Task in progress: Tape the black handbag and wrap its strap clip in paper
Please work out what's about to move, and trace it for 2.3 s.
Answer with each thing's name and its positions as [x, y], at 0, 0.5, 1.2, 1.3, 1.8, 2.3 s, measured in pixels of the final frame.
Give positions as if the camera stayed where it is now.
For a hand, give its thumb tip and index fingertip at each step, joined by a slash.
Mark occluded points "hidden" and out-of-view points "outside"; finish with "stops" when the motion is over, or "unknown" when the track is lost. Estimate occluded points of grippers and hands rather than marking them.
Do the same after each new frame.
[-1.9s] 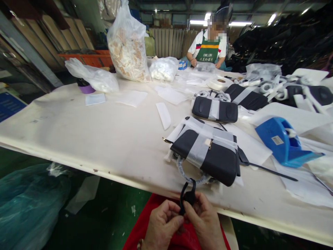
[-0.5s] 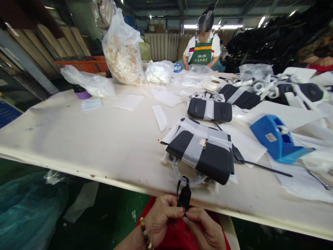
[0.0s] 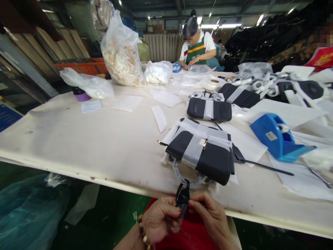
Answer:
black leather strap with tag: [183, 197] [182, 198] [186, 200] [184, 203] [186, 190] [185, 192]
left hand: [183, 215]/[182, 211] [186, 212]/[187, 211] [187, 214]/[181, 212] [186, 216]/[181, 204] [183, 189]/[186, 192] [187, 187]/[184, 194]
right hand: [192, 201]/[193, 207] [189, 202]/[188, 204] [192, 202]/[194, 206] [192, 202]/[194, 206] [190, 194]/[192, 196] [190, 195]/[193, 197]

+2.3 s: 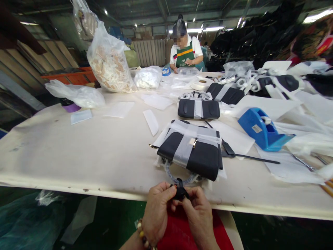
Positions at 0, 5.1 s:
right hand: [185, 194]/[188, 197] [289, 171]/[281, 168]

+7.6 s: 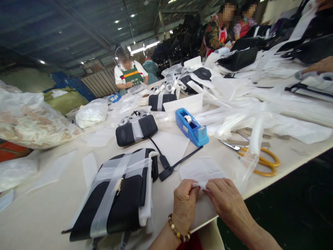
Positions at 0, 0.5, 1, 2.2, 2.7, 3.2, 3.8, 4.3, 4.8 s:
white wrapping paper sheet: [201, 173] [199, 181] [196, 196] outside outside outside outside outside outside
left hand: [198, 187]/[203, 186] [197, 191]/[200, 193] [194, 193]/[196, 202] [167, 244]/[161, 240] [167, 247]/[163, 241] outside outside outside outside
right hand: [212, 187]/[209, 189] [211, 195]/[210, 192] [208, 199]/[208, 199] unknown

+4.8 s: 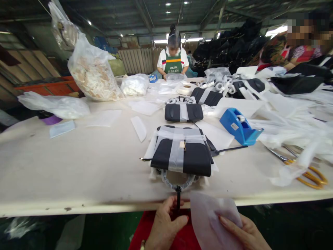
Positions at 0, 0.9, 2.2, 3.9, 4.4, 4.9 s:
black leather strap with tag: [178, 201] outside outside [177, 197] [175, 196] [173, 195]
white wrapping paper sheet: [217, 222] [172, 229] [181, 227] [184, 225] [181, 221] [177, 217]
left hand: [186, 216]/[183, 200] [167, 237]/[164, 249] unknown

